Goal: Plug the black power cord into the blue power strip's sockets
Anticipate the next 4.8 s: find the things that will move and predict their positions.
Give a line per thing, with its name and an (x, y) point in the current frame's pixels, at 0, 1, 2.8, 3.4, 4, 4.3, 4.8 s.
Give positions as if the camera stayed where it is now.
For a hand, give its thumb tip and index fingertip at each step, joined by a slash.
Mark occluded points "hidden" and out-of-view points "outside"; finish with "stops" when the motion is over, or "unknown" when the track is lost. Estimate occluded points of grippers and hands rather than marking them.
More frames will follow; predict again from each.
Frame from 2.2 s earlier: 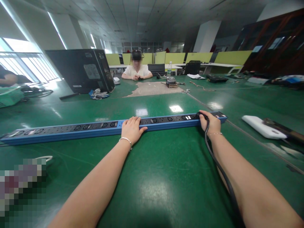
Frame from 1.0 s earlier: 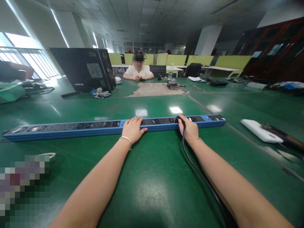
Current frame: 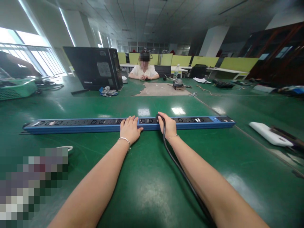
black power cord with plug: (177, 163) (170, 166) (162, 175) (157, 171) (148, 166) stops
right hand: (159, 117)/(157, 113) (157, 119)/(154, 114) (132, 138)/(135, 137) (134, 144)/(134, 148) (164, 120)/(162, 118) stops

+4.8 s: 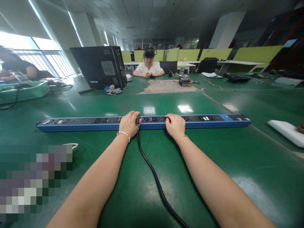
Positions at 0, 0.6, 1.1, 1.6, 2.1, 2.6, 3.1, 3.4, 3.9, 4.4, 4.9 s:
black power cord with plug: (151, 167) (138, 166) (140, 169) (117, 166) (114, 170) (113, 170) (114, 172) (113, 168) (134, 169) (135, 170) (134, 167)
left hand: (140, 119)/(139, 113) (137, 117)/(137, 112) (140, 121)/(141, 115) (115, 113)/(115, 106) (113, 118)/(114, 112) (113, 119)/(114, 113) (114, 121)/(116, 116) (114, 114)/(113, 107) (137, 118)/(138, 112) (139, 121)/(140, 115) (135, 113)/(135, 107)
right hand: (167, 119)/(164, 118) (167, 119)/(164, 118) (168, 119)/(164, 118) (168, 119)/(164, 118) (168, 119)/(164, 118) (167, 119)/(164, 118) (167, 119)/(164, 118) (167, 119)/(164, 118) (168, 119)/(164, 118) (170, 119)/(165, 116) (177, 117)/(172, 114)

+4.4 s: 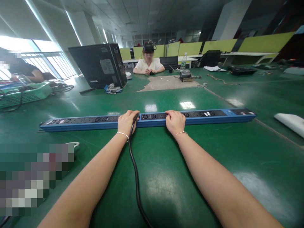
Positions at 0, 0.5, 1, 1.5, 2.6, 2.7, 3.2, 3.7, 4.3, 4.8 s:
black power cord with plug: (136, 167) (135, 164) (165, 163) (163, 164) (194, 163) (208, 165) (210, 168) (222, 163) (247, 168) (247, 168)
left hand: (138, 118)/(140, 113) (134, 111)/(134, 104) (163, 114)/(164, 108) (161, 116)/(161, 112) (159, 122)/(157, 114) stops
right hand: (169, 115)/(165, 113) (177, 114)/(172, 111) (177, 113)/(172, 110) (165, 118)/(160, 109) (189, 108)/(187, 103) (196, 108)/(195, 104) (196, 114)/(193, 109) (219, 105)/(220, 99) (224, 110)/(222, 106) (223, 110)/(221, 107)

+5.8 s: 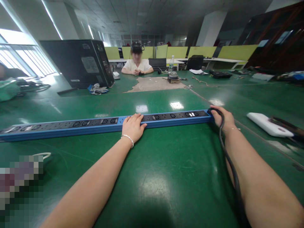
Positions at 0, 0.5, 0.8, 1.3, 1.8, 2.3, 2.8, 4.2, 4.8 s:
black power cord with plug: (231, 163) (230, 165) (227, 164) (225, 164) (207, 166) (202, 167) (179, 166) (164, 170) (152, 163)
right hand: (212, 112)/(210, 108) (209, 109)/(205, 106) (207, 110)/(205, 107) (209, 109)/(207, 105) (183, 112)/(180, 108) (182, 114)/(179, 109) (151, 113)/(149, 110) (152, 123)/(151, 113) (152, 125)/(149, 114)

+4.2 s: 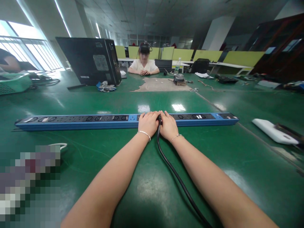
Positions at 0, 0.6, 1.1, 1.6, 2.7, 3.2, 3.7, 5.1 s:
black power cord with plug: (171, 167) (160, 160) (133, 164) (135, 166) (138, 167) (108, 177) (108, 173) (111, 173)
left hand: (158, 119)/(161, 114) (145, 108)/(142, 104) (132, 115)/(130, 110) (134, 118)/(133, 115) (128, 113)/(126, 108) (95, 115)/(91, 110) (102, 116)/(99, 111) (107, 119)/(106, 115)

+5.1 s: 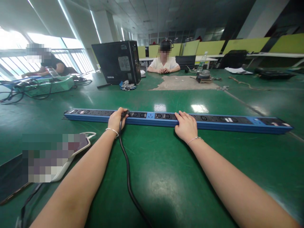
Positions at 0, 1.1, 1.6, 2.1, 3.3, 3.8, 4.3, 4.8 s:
black power cord with plug: (128, 165) (145, 164) (150, 161) (172, 165) (196, 166) (237, 178) (232, 177) (228, 178)
left hand: (127, 115)/(126, 111) (152, 117)/(151, 113) (159, 113)/(157, 107) (177, 115)/(175, 110) (175, 124)/(173, 115) (175, 124)/(173, 115) unknown
right hand: (178, 124)/(175, 114) (178, 124)/(175, 113) (198, 118)/(192, 111) (195, 117)/(190, 112) (201, 109)/(200, 101) (223, 115)/(220, 110) (218, 116)/(215, 110) (215, 120)/(211, 114)

